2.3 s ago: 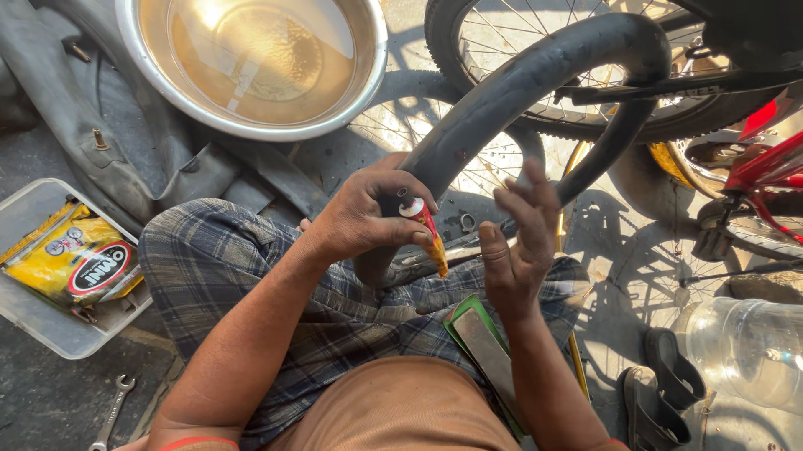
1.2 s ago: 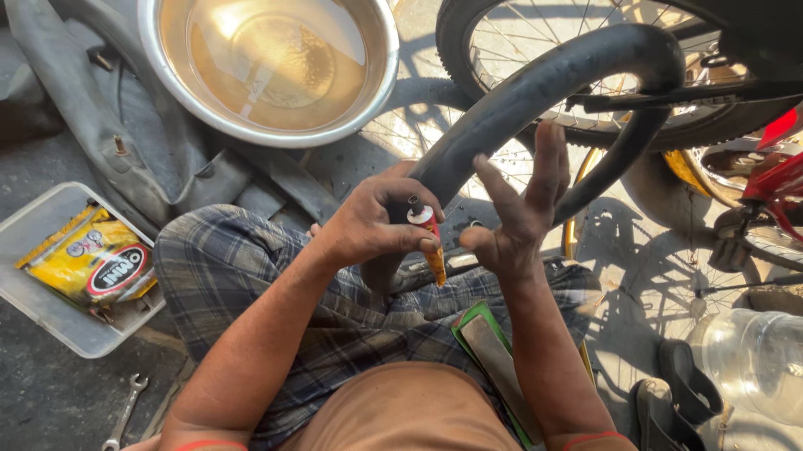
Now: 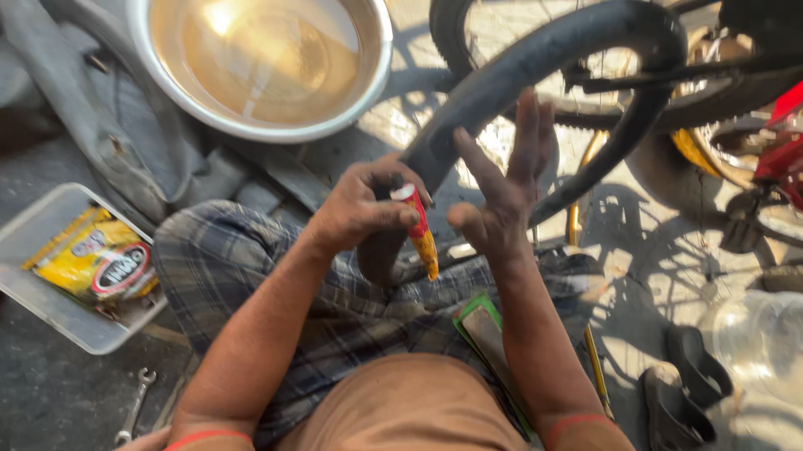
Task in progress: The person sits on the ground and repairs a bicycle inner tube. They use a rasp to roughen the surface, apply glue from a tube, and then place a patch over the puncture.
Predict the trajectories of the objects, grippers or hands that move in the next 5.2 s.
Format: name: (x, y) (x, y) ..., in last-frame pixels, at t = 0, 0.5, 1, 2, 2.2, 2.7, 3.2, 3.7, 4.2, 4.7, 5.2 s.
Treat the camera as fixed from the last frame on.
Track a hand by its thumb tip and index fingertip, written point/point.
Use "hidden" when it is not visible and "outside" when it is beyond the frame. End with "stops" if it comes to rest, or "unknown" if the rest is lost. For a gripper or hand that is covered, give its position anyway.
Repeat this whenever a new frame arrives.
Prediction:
black inflated inner tube: (508, 75) (516, 93) (509, 76) (494, 74) (478, 73) (438, 91) stops
red and yellow glue tube: (420, 232) (422, 249) (422, 241) (421, 221) (416, 209) (383, 196) (14, 297) (81, 339) (107, 349) (92, 315) (92, 315)
yellow OMNI patch packet: (94, 257) (94, 257) (94, 257) (94, 257) (94, 257) (94, 257) (94, 257) (94, 257) (94, 257) (94, 257) (45, 253)
left hand: (412, 223)/(418, 204) (421, 237)/(424, 211) (423, 240)/(426, 213) (417, 231)/(420, 202) (417, 221)/(416, 188) (363, 187)/(364, 159) (8, 267)/outside (108, 309)/(86, 313) (136, 325)/(103, 325) (114, 282)/(100, 269) (29, 274)/(31, 279)
right hand: (445, 234)/(446, 153) (442, 241)/(435, 158) (448, 242)/(437, 167) (445, 262)/(459, 206) (432, 288)/(441, 244) (465, 311)/(462, 279) (534, 246)/(540, 228) (525, 227)/(531, 214) (521, 224)/(526, 211) (529, 231)/(536, 218) (524, 233)/(531, 220)

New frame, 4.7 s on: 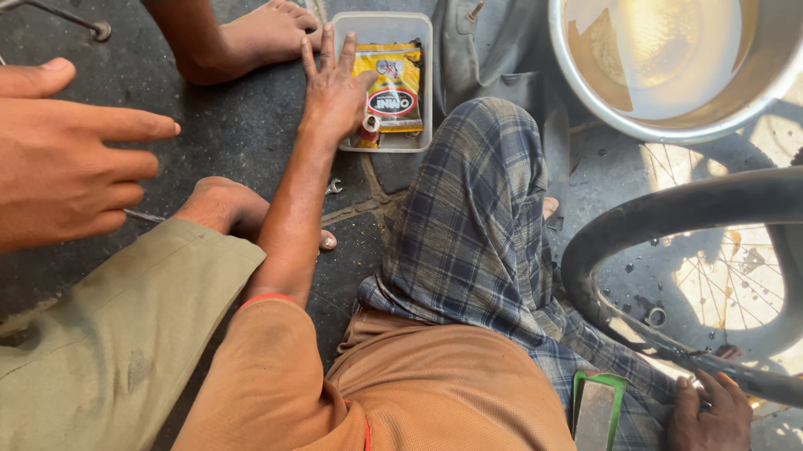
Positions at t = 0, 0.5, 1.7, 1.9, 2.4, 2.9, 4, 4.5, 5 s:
yellow OMNI patch packet: (389, 88) (379, 42) (614, 238) (630, 362) (615, 326) (608, 313) (612, 331) (621, 323) (625, 322)
left hand: (374, 101)/(376, 84) (355, 47)/(351, 51) (537, 196)/(571, 186) (577, 287)/(586, 297) (553, 295)/(570, 273) (548, 285)/(564, 261) (551, 307)/(565, 287) (565, 303)/(572, 294) (579, 321)/(590, 311)
right hand: (683, 384)/(700, 381) (677, 380)/(694, 378) (673, 412)/(717, 386) (643, 407)/(672, 375) (630, 380)/(648, 360) (611, 362)/(615, 357) (619, 365)/(615, 359) (614, 361)/(611, 326) (601, 351)/(622, 323)

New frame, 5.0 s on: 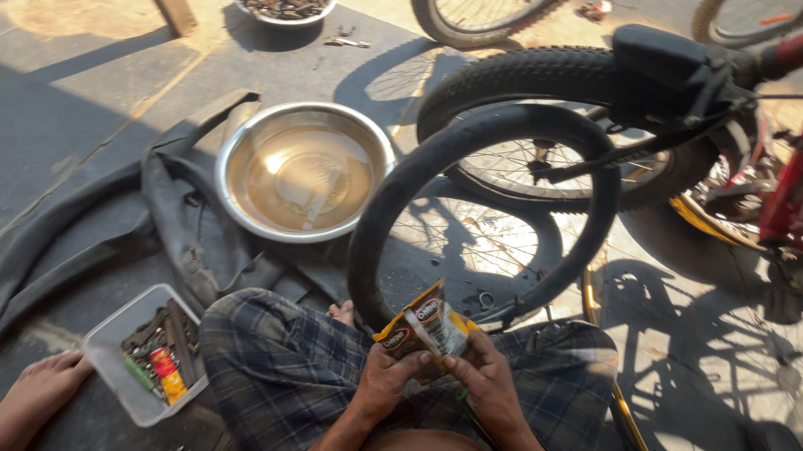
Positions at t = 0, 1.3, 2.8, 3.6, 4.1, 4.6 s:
black inflated inner tube: (420, 163) (420, 163) (420, 163) (420, 163) (443, 179) (448, 180)
yellow OMNI patch packet: (425, 331) (428, 337) hidden (182, 365) stops
small round rubber patch: hidden hidden (610, 344) (474, 373) (402, 251) (395, 256)
right hand: (452, 357)/(453, 325) (478, 354)/(470, 350) (625, 353)/(614, 349) (487, 373)/(473, 363) (516, 312)/(527, 301) (525, 308)/(539, 307)

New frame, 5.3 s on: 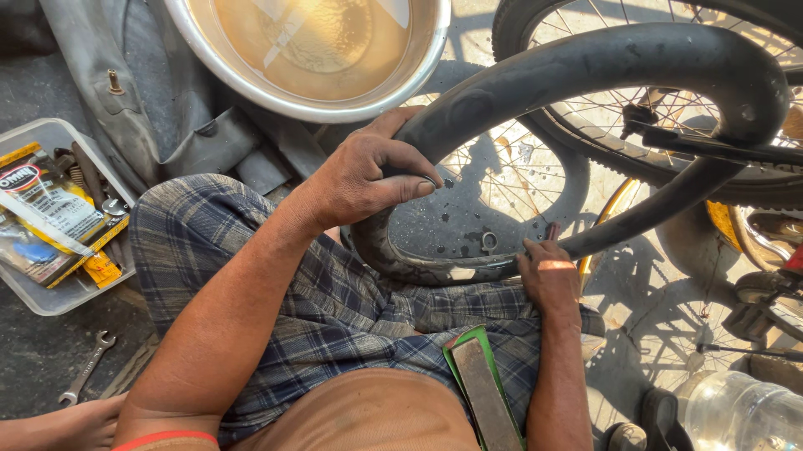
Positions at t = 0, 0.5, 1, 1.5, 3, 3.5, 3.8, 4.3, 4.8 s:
black inflated inner tube: (533, 75) (546, 73) (526, 72) (507, 84) (482, 105) (488, 105) (461, 116) (456, 121) (448, 135)
right hand: (524, 257)/(529, 241) (526, 255)/(529, 242) (529, 256)/(532, 243) (532, 257)/(536, 244) (536, 256)/(548, 254) (563, 241)/(565, 241) (583, 242)/(574, 237) (578, 239)/(570, 239) (513, 221)/(515, 223)

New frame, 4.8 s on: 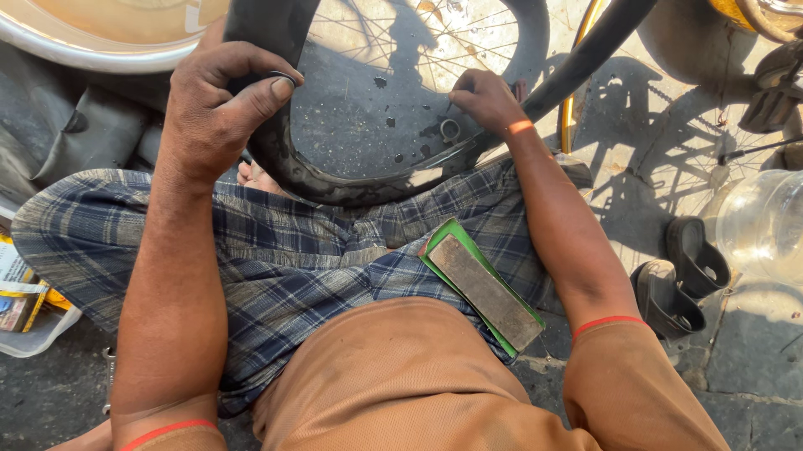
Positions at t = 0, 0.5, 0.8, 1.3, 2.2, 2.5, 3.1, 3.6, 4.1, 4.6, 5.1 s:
black inflated inner tube: (274, 18) (282, 12) outside outside outside outside outside outside outside outside outside
small round rubber patch: (285, 78) (288, 80) (288, 89) (275, 99) (297, 115) (300, 120) (323, 121) (317, 123) (317, 129) (311, 130) (327, 132)
left hand: (292, 92)/(288, 80) (295, 95)/(290, 85) (289, 100)/(289, 91) (272, 109)/(282, 99) (286, 124)/(296, 117) (291, 129)/(306, 120) (301, 135)/(312, 124) (297, 134)/(315, 124) (300, 141)/(316, 129) (303, 142)/(315, 132) (310, 144)/(319, 136)
right hand: (451, 95)/(456, 97) (440, 114)/(429, 104) (442, 105)/(442, 92) (434, 54)/(436, 24) (301, 151)/(307, 108) (294, 138)/(300, 121) (341, 119)/(340, 121) (326, 136)/(321, 135) (326, 140)/(325, 128) (324, 146)/(318, 122) (354, 119)/(343, 123)

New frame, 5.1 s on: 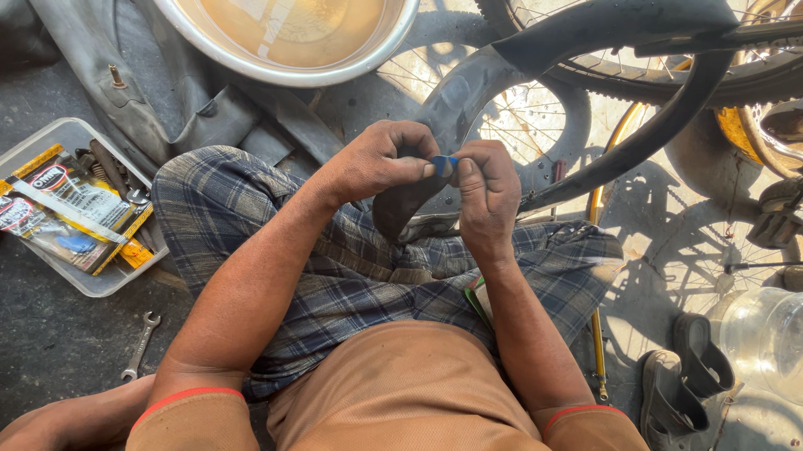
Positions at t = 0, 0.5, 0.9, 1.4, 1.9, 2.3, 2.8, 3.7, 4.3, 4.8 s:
black inflated inner tube: (504, 60) (502, 52) (485, 46) (478, 51) (486, 54) (496, 52) (502, 55) (518, 79) (529, 54) (528, 61)
small round rubber patch: (443, 165) (436, 171) (432, 154) (426, 149) (427, 157) (427, 167) (429, 168) (492, 124) (521, 127) (476, 135)
blue patch backing film: (440, 164) (433, 167) (430, 150) hidden hidden hidden (426, 166) (442, 217) (427, 173) (436, 208)
left hand: (429, 171)/(433, 168) (424, 176)/(429, 168) (420, 161)/(426, 152) (418, 155)/(419, 147) (414, 171)/(425, 153) (415, 171)/(425, 160) (419, 173)/(429, 163) (427, 220)/(428, 211) (426, 179)/(445, 117) (431, 201)/(453, 132)
right hand: (467, 160)/(457, 162) (498, 155)/(503, 146) (454, 158)/(451, 144) (436, 159)/(433, 155) (434, 161)/(430, 155) (437, 175)/(436, 168) (436, 174)/(438, 173) (497, 132)/(501, 128) (534, 131)/(535, 123) (480, 146)/(487, 143)

